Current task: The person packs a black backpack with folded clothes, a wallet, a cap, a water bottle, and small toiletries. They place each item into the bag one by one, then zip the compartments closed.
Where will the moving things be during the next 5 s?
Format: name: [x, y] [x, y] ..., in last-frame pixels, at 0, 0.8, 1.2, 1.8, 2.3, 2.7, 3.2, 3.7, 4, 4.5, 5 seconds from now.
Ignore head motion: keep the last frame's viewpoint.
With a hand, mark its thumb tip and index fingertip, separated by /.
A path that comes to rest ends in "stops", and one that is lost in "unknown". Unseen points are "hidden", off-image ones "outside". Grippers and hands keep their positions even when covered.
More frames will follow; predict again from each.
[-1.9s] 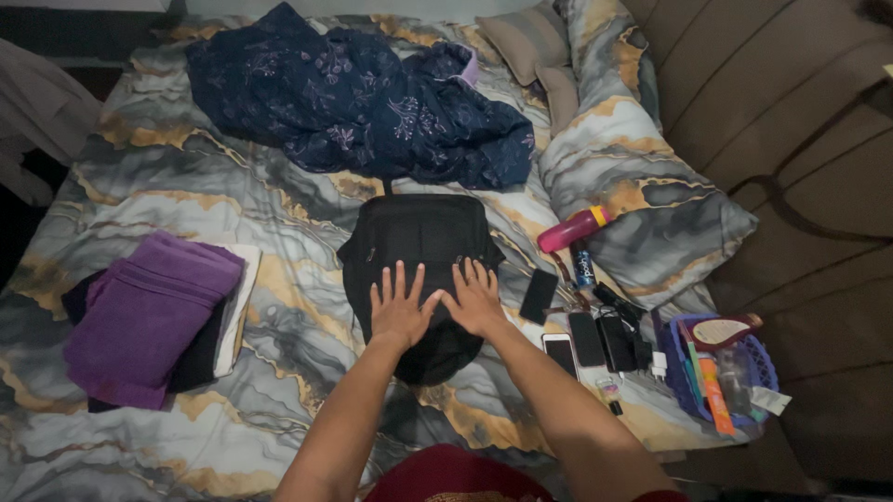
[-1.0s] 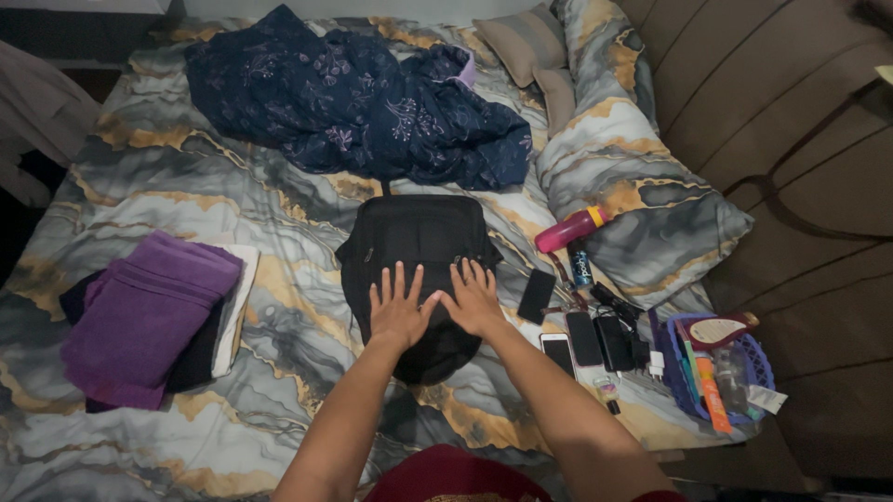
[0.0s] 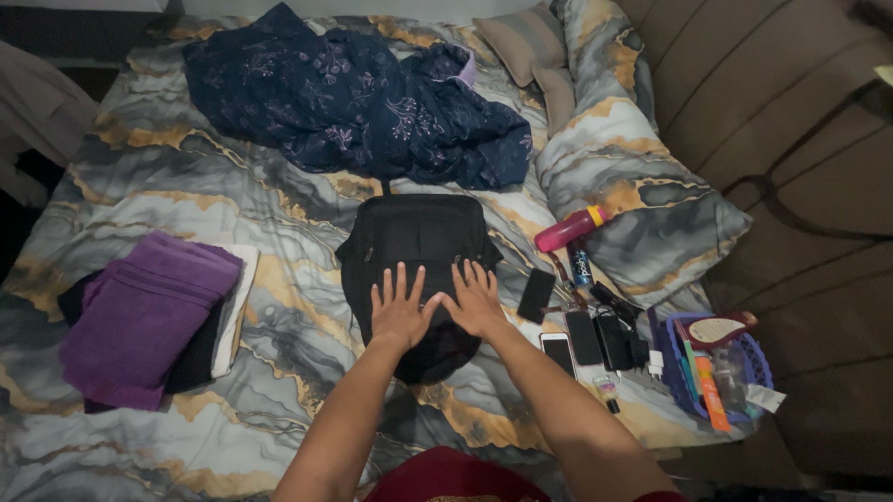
black backpack: [419, 279] [419, 279] [419, 279] [423, 292] [415, 262] [417, 286] [454, 248] [472, 259] [478, 274] [453, 265] [458, 259]
right hand: [443, 297]/[457, 265] [444, 296]/[459, 266] [443, 298]/[457, 268] [448, 332]/[459, 310] [493, 255]/[541, 248] [501, 300]/[520, 297] [516, 184]/[539, 168] [429, 284]/[433, 271] [438, 294]/[443, 283] [446, 249]/[453, 239] [434, 247]/[441, 240]

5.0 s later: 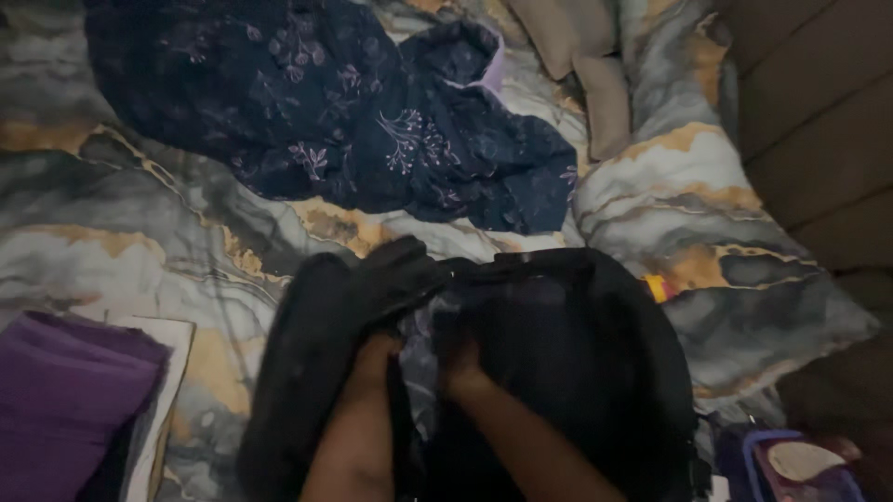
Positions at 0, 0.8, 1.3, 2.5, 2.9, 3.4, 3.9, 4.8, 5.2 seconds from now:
black backpack: [467, 376] [462, 332] [465, 381] stops
purple towel: [73, 404] [73, 404] [73, 404] [70, 443] [109, 356] [364, 308] [505, 308] [423, 341] [404, 355]
left hand: [400, 321]/[387, 323] outside outside outside unknown
right hand: [437, 369]/[446, 351] outside/[387, 478] outside outside/[15, 455] [44, 431]/[12, 434] outside/[278, 480] [592, 423]/[561, 383] [474, 325]/[469, 329] [458, 325]/[434, 321]

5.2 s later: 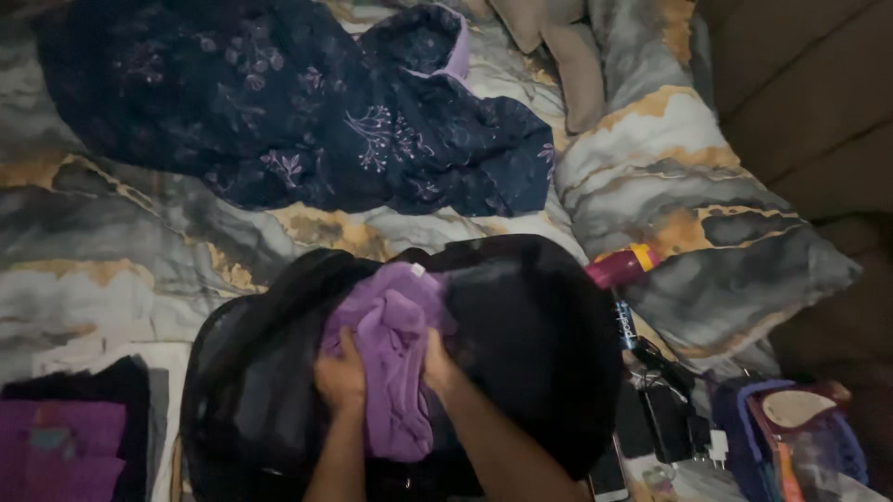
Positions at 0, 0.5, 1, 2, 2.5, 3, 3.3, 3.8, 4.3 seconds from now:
black backpack: [440, 374] [439, 381] [439, 372] [456, 387] [445, 368] [467, 419] [459, 447] [474, 422] [473, 409]
purple towel: [391, 356] [412, 386] [400, 364] [418, 395] [422, 363] [445, 400] [453, 410] [441, 407] [435, 410]
left hand: [347, 328]/[343, 355] [376, 343]/[369, 363] [367, 281]/[368, 272] [389, 358]/[371, 357] [415, 396]/[397, 390] [421, 408]/[400, 395] [425, 429]/[402, 421] [399, 419]/[378, 417] [394, 367]/[384, 369]
right hand: [420, 317]/[397, 318] [416, 326]/[409, 338] [416, 393]/[419, 356] [446, 491]/[473, 471] [440, 431]/[457, 418] [445, 439]/[457, 429] [458, 466]/[465, 455] [466, 406]/[468, 396] [461, 354]/[467, 346]

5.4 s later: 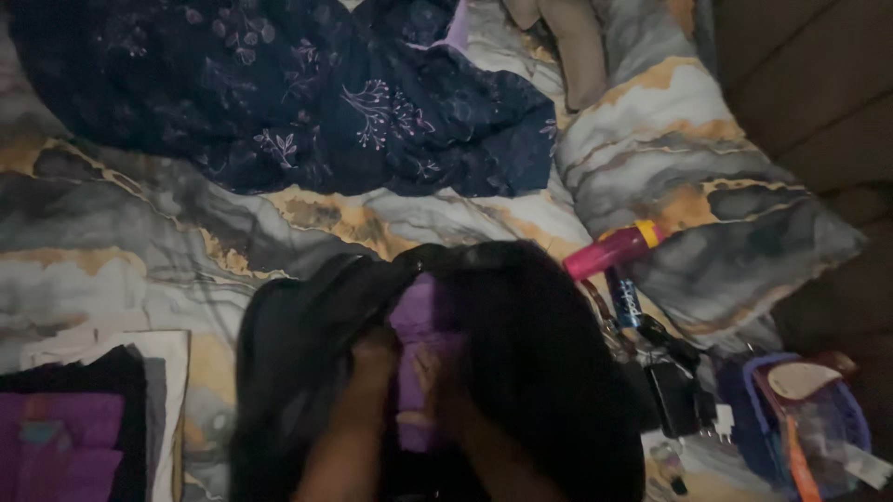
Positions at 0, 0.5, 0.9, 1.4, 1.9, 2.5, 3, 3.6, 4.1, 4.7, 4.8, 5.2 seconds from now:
black backpack: [440, 376] [448, 425] [444, 383] stops
purple towel: [424, 360] [445, 417] [431, 437] outside outside outside outside outside outside outside outside hidden
purple patterned shirt: [59, 446] [59, 446] [59, 446] [59, 446] [59, 446] [59, 446] [59, 446] outside outside [59, 458] [106, 449] [241, 471]
left hand: [395, 334]/[386, 318] [430, 417]/[413, 394] [406, 444]/[375, 399] outside unknown
right hand: [400, 411]/[415, 351] [417, 476]/[435, 422] [406, 451]/[448, 397] outside outside outside outside outside outside outside outside outside

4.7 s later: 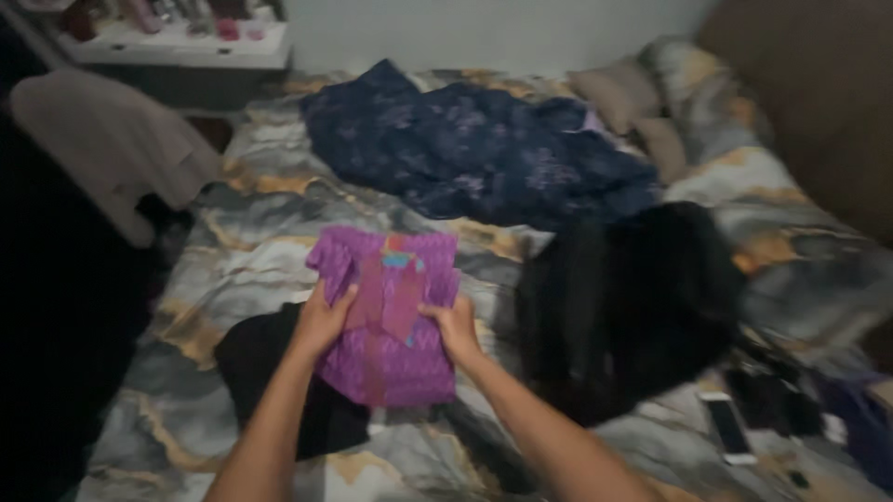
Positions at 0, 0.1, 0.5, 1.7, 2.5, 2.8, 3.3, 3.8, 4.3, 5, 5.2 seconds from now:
purple patterned shirt: [389, 315] [448, 299] [601, 287] [573, 330] [559, 330] [572, 328] [580, 327] [568, 333] [590, 319] [633, 336] [653, 354]
left hand: [355, 287]/[337, 271] [410, 269]/[392, 245] [554, 247]/[529, 226] [532, 304]/[525, 303] [529, 338]/[513, 336] [581, 381]/[576, 362] [579, 355]/[569, 356] [557, 338]/[543, 323] [565, 307]/[543, 294] [570, 339]/[545, 315] [591, 347]/[568, 318]
right hand: [422, 309]/[423, 294] [482, 293]/[485, 277] [641, 274]/[638, 251] [602, 309]/[592, 304] [563, 333]/[576, 333] [572, 315]/[579, 312] [581, 287]/[588, 276] [568, 349]/[564, 321] [576, 386]/[567, 360] [576, 334]/[587, 300] [575, 337]/[589, 299]

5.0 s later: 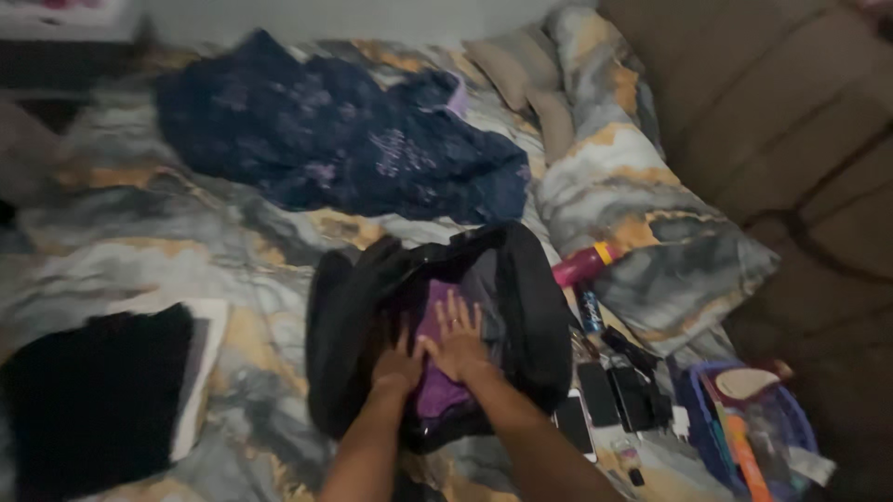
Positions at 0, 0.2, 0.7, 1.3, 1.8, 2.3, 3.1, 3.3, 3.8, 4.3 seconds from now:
purple patterned shirt: [438, 349] [420, 378] [420, 378] [420, 378] [420, 378] [420, 378] [420, 378] [420, 378] [420, 378] hidden
black folded garment: [98, 399] [98, 399] [98, 399] [98, 399] [98, 399] [150, 491] [130, 467] [133, 423] [294, 348] [430, 372]
left hand: [423, 341]/[402, 314] [422, 354]/[405, 322] [433, 400]/[412, 336] outside/[127, 472] outside/[57, 493] [90, 484]/outside [70, 481]/[53, 476] [62, 441]/[45, 423] [225, 383]/[202, 307] [412, 390]/[406, 322]
right hand: [421, 337]/[441, 299] [405, 344]/[431, 300] [408, 351]/[418, 299] [172, 487]/[171, 441] [162, 455]/[171, 422] [176, 433]/[215, 442] [119, 451]/[133, 433] [115, 411]/[125, 372] [271, 361]/[297, 292] [430, 383]/[482, 319]

